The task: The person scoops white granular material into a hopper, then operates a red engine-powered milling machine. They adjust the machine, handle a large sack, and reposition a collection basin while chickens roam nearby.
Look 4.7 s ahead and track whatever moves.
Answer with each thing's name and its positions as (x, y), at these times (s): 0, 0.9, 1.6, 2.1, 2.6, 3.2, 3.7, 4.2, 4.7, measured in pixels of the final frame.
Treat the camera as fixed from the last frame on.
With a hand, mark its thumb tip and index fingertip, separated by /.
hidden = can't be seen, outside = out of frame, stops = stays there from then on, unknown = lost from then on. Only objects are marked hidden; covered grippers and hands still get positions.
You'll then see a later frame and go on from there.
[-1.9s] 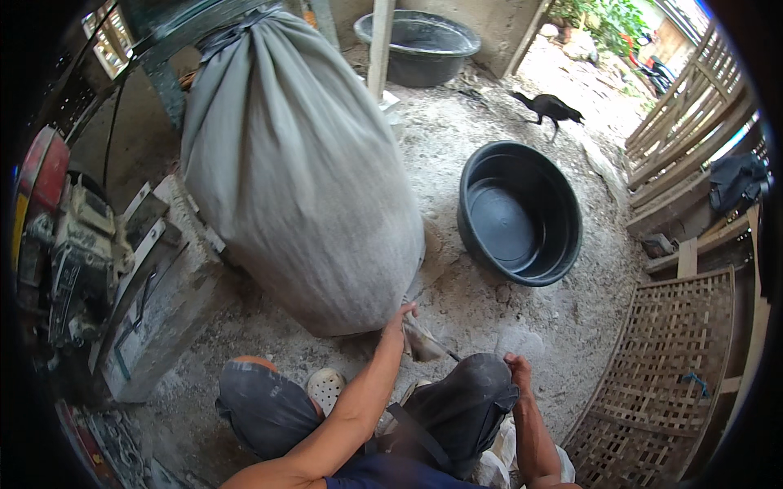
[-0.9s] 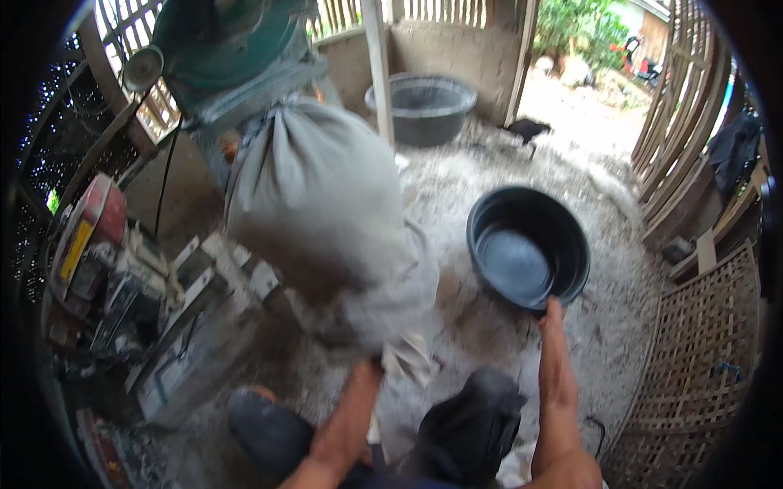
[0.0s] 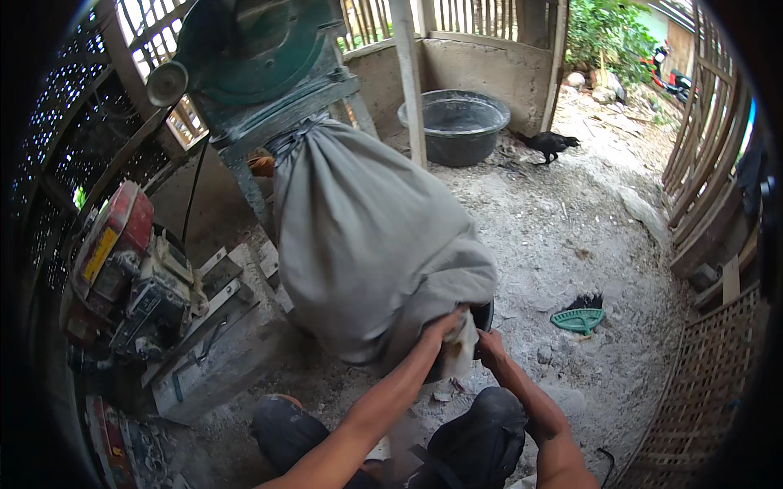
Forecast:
gray cloth sack: (373, 251) (376, 251) (372, 241) (368, 230) (380, 207) (394, 193) (360, 153) (441, 261) (410, 291)
black plastic basin: (482, 320) (406, 324) stops
left hand: (467, 293)/(448, 282) (340, 218)/(341, 217) (394, 297)/(383, 287) (380, 181)/(368, 155) (390, 147)/(383, 142) (437, 229)/(396, 179) (404, 133)/(395, 128) (549, 335)/(553, 330) (512, 433)/(512, 423)
right hand: (473, 336)/(471, 338) (345, 199)/(359, 200) (387, 273)/(400, 263) (327, 137)/(347, 140) (384, 214)/(395, 196) (382, 115)/(386, 101) (382, 195)/(434, 96) (551, 370)/(563, 343) (524, 432)/(537, 411)

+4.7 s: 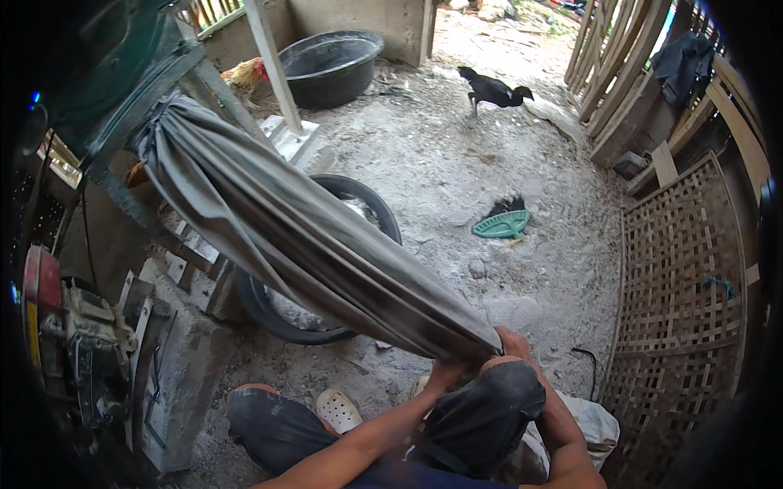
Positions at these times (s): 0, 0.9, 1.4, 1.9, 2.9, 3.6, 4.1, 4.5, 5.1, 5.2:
gray cloth sack: (312, 244) (297, 250) (290, 241) (295, 208) (306, 214) (283, 213) (248, 192) (284, 211) stops
short black tie strap: (589, 361) (589, 361) (583, 353) (577, 323) (552, 254) (477, 236) (488, 248) (496, 258) (480, 257) (489, 259)
left hand: (474, 359)/(470, 348) (458, 319)/(448, 316) (482, 279)/(462, 286) (515, 261)/(494, 258) (494, 261)/(492, 258) (466, 249)/(471, 236) (474, 254)/(466, 248) (490, 266)/(487, 251) (466, 264)/(472, 256) (467, 265)/(472, 256)
right hand: (485, 356)/(490, 330) (518, 337)/(532, 323) (584, 361)/(588, 357) (575, 333)/(573, 336) (567, 247)/(563, 246) (487, 238)/(485, 235) (477, 276)/(480, 272) (498, 267)/(508, 260) (474, 248)/(465, 246) (486, 254)/(485, 244)

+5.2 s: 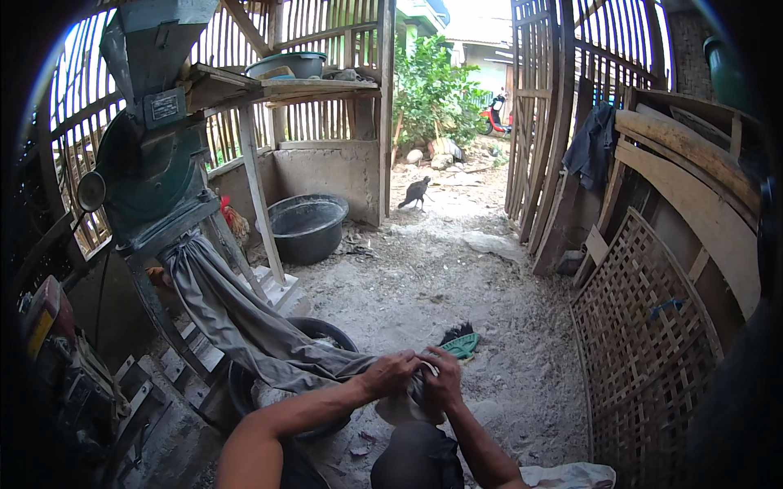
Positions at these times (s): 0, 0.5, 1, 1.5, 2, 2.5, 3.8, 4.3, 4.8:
gray cloth sack: (269, 340) (286, 343) (258, 340) (192, 274) stops
black plastic basin: (294, 381) (294, 381) (294, 381) (309, 385) (287, 410) hidden hidden hidden hidden
short black tie strap: (423, 363) (427, 378) (431, 393) hidden hidden hidden hidden hidden hidden
left hand: (410, 372)/(413, 365) (441, 387)/(435, 391) (410, 399)/(403, 395) (243, 396)/(243, 407) (211, 410)/(230, 428) unknown
right hand: (426, 364)/(425, 357) (436, 400)/(437, 393) (451, 392)/(456, 392) (386, 333)/(383, 332) (377, 357)/(380, 369) unknown

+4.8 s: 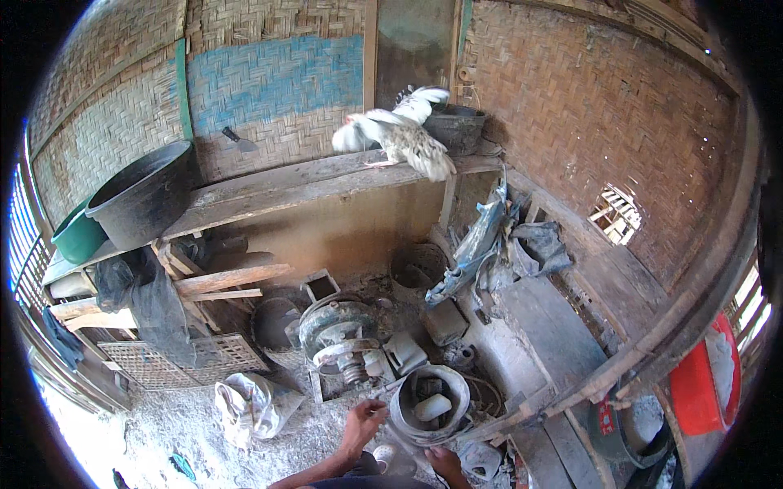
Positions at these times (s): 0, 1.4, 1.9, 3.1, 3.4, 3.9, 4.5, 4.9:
left hand: (384, 411)/(386, 408) (389, 440)/(386, 440) outside outside outside outside unknown
right hand: (427, 451)/(431, 447) outside outside outside outside outside unknown

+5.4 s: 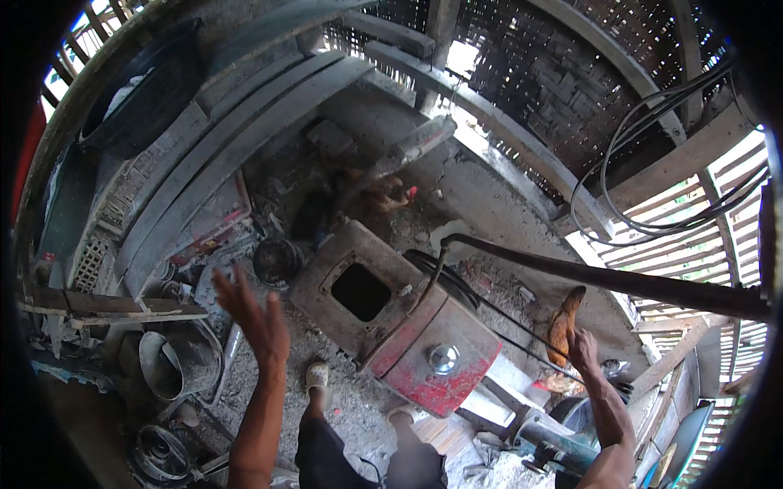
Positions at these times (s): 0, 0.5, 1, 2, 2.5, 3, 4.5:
black rubber drive belt: (538, 342) (530, 325) (535, 323) (546, 309) (555, 342) (566, 338) (656, 414)
left hand: (283, 289)/(250, 267) (323, 265)/(303, 241) (321, 263)/(298, 237) (319, 264)/(292, 236) (312, 258)/(287, 233) (272, 371)/(251, 353) (654, 396)/(675, 360)
right hand: (556, 341)/(561, 342) (499, 305)/(507, 313) (478, 282)/(483, 285) (490, 300)/(502, 297) (589, 359)/(593, 353) (628, 359)/(627, 359) (659, 448)/(673, 427)

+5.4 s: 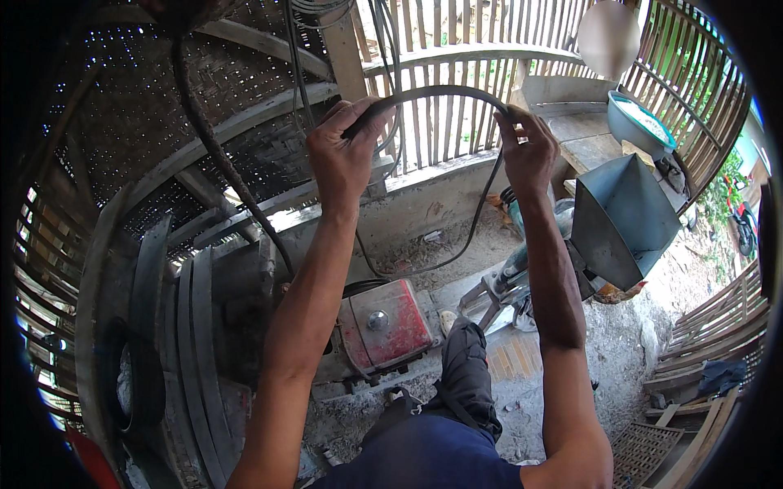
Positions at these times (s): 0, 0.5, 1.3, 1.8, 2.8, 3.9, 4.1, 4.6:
black rubber drive belt: (434, 104) (403, 141) (367, 141) (395, 155) (425, 209) hidden hidden (411, 187)
black rubber drive belt: (379, 61) (379, 61) (370, 38) (406, 66) (428, 83) (390, 132) (392, 127) (414, 95)
left hand: (387, 110)/(382, 95) (345, 125)/(335, 118) (331, 136)/(322, 135) (351, 162)/(346, 160) (381, 230)/(376, 223) unknown
right hand: (504, 113)/(504, 109) (416, 91)/(412, 79) outside outside (431, 30)/(436, 33) outside outside outside

